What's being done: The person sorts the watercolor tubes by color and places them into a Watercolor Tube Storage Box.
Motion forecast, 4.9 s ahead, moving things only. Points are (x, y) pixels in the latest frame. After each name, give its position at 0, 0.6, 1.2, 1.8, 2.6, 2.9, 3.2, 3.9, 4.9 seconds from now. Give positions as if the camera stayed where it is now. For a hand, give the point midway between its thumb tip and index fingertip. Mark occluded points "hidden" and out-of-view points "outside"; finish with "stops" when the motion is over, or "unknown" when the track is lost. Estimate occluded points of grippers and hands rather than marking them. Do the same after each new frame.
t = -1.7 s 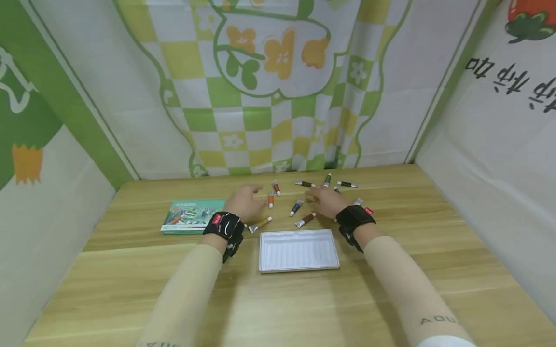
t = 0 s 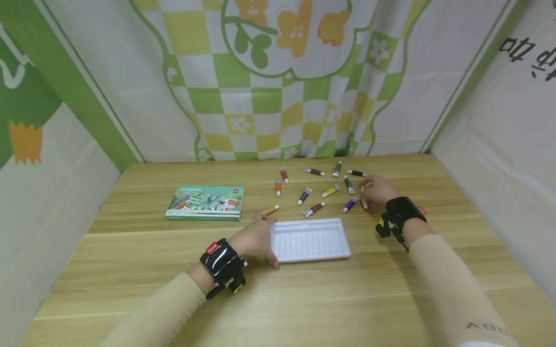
white paint tube: (363, 200) (337, 201) (278, 236) (278, 237) hidden hidden hidden hidden hidden
right hand: (349, 190) (324, 197) (272, 229) (268, 235) (271, 244) (270, 245) (279, 240) (310, 185) (296, 178)

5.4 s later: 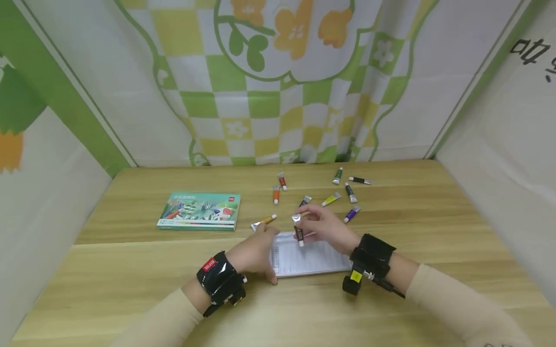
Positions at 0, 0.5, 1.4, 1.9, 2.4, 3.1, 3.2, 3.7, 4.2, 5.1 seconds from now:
dark brown paint tube: (299, 231) (282, 254) stops
reddish-brown paint tube: (313, 218) (313, 218) (313, 218) (313, 218) (313, 218) (310, 223) (309, 223) (307, 219) (295, 249) (289, 256)
right hand: (289, 217) (275, 243) (274, 260) (277, 261) (291, 248) (301, 224) (299, 224) (294, 212) (283, 236) (278, 245)

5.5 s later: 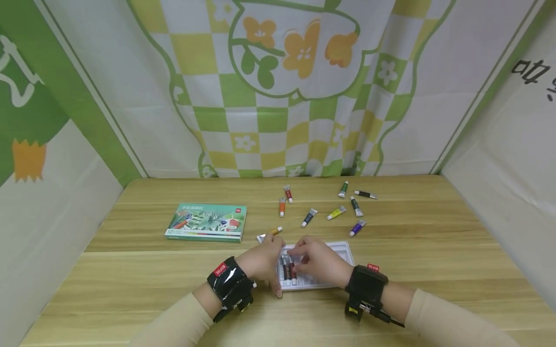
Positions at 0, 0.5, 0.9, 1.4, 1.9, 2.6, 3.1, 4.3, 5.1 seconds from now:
ochre paint tube: (271, 233) (271, 233) (271, 233) (271, 233) (271, 233) (266, 235) (282, 223) (299, 268) (299, 271)
right hand: (284, 259) (282, 269) (283, 271) (288, 270) (289, 235) (258, 230) (274, 226) (289, 258) (290, 267)

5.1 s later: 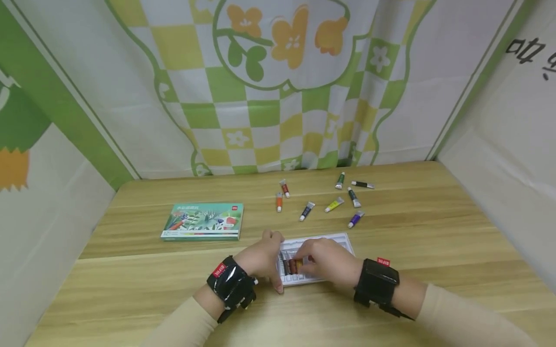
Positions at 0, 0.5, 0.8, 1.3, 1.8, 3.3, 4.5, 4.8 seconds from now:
orange paint tube: (279, 201) (279, 201) (279, 201) (279, 201) (279, 201) (307, 248) (305, 263) (305, 265)
right hand: (289, 263) (291, 265) (292, 266) (293, 259) (278, 215) (296, 236) (297, 260) (296, 262)

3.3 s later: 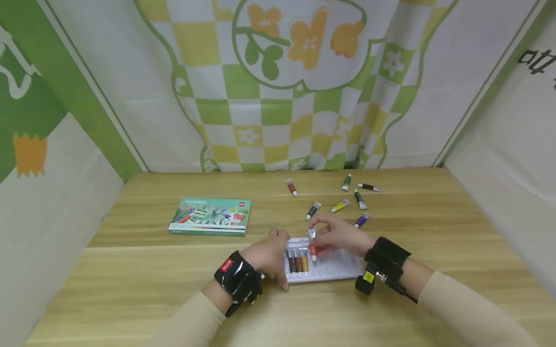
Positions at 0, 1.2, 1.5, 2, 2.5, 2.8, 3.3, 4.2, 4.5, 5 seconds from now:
orange paint tube: (313, 247) (311, 262) stops
lemon yellow paint tube: (340, 205) (340, 205) (340, 205) (340, 205) (340, 205) (340, 205) (339, 207) (322, 233) (316, 258) (317, 261)
right hand: (302, 235) (302, 258) (301, 260) (300, 260) (299, 259) (300, 238) (333, 200) (307, 223) (301, 244) (303, 250)

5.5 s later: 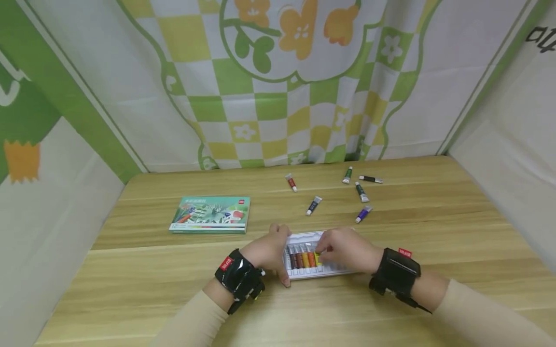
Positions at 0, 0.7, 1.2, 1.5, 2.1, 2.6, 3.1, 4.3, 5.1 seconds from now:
red paint tube: (291, 182) (291, 182) (291, 182) (289, 182) (299, 192) (328, 247) (325, 254) stops
left hand: (283, 257) (282, 258) (284, 257) (282, 257) (283, 257) (284, 256) (283, 256) (297, 255) (298, 255)
right hand: (309, 256) (308, 248) (289, 191) (282, 186) (291, 193) (316, 235) (313, 247) (314, 261) (340, 226)

